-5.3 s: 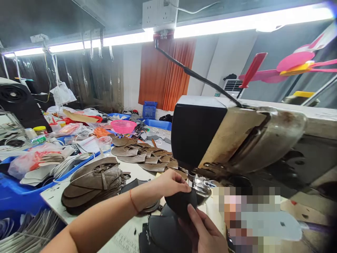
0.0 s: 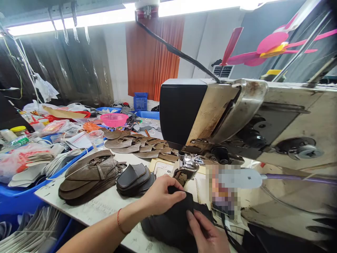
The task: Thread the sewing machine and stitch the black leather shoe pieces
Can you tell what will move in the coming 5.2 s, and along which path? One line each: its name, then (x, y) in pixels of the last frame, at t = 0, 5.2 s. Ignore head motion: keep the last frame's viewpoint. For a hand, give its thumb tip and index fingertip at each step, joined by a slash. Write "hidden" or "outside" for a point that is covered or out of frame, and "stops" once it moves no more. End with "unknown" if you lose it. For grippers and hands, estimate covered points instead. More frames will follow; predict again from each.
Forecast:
black leather shoe piece: (178, 213) (134, 172)
left hand: (185, 194)/(183, 193) (184, 178)/(182, 181)
right hand: (186, 215)/(185, 210) (184, 193)/(181, 194)

